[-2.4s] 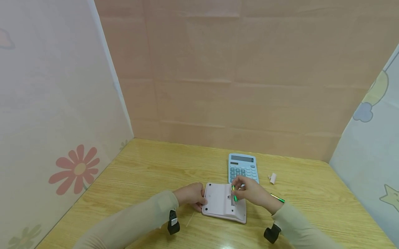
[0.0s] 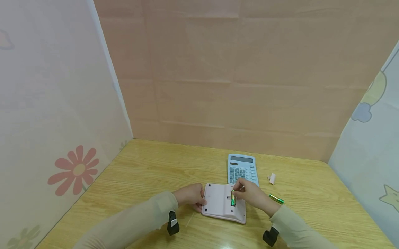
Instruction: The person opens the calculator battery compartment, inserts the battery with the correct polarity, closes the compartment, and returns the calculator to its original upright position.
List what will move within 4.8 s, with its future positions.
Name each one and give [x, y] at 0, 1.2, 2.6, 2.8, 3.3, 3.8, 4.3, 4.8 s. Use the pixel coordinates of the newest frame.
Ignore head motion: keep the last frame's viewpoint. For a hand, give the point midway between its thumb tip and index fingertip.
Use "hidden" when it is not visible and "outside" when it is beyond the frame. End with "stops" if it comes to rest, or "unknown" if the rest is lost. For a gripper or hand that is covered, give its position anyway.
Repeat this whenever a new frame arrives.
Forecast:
right hand: [237, 195] [238, 198] [237, 199] [237, 199] [237, 199] [236, 195] [244, 188] [267, 172]

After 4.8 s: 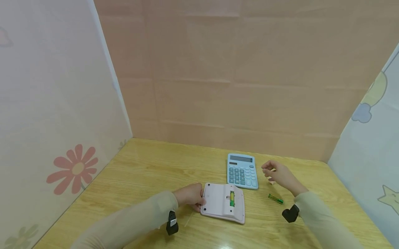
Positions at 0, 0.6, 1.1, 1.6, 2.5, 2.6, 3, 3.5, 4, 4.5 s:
small pink battery cover: [272, 179] [272, 179] [271, 179] [272, 178] [271, 178] [271, 178] [272, 178] [271, 176] [260, 175] [243, 187]
right hand: [267, 172] [277, 170] [274, 173] [273, 177] [275, 180] [275, 180] [275, 181] [274, 179] [263, 177] [245, 191]

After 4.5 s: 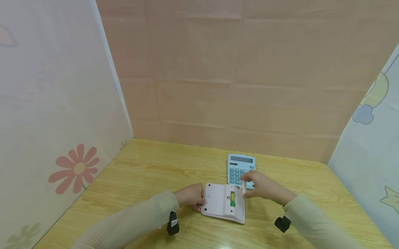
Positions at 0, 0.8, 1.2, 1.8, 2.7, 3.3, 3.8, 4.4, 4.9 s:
small pink battery cover: [244, 187] [235, 197] stops
right hand: [245, 191] [236, 200] [234, 201] stops

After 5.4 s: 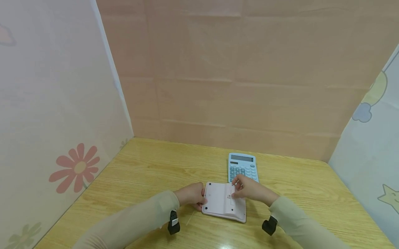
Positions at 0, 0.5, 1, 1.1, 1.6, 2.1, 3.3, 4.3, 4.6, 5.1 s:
right hand: [236, 193] [236, 193] [236, 193] [236, 193] [236, 193] [235, 193] [241, 195] [240, 197] [241, 197] [240, 200]

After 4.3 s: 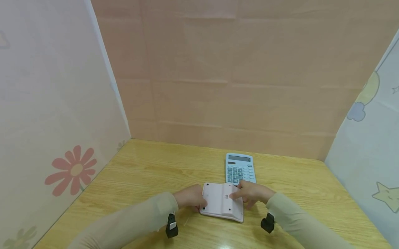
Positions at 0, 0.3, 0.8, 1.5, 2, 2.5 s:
pink calculator: [222, 201] [222, 201] [222, 202] [222, 201] [223, 198] [223, 192]
small pink battery cover: [231, 199] [231, 199] [231, 199] [231, 199] [231, 195] [232, 187]
left hand: [205, 209] [208, 205] [208, 205] [205, 205] [206, 202] [207, 195]
right hand: [238, 196] [238, 197] [238, 200] [238, 199] [239, 194] [242, 186]

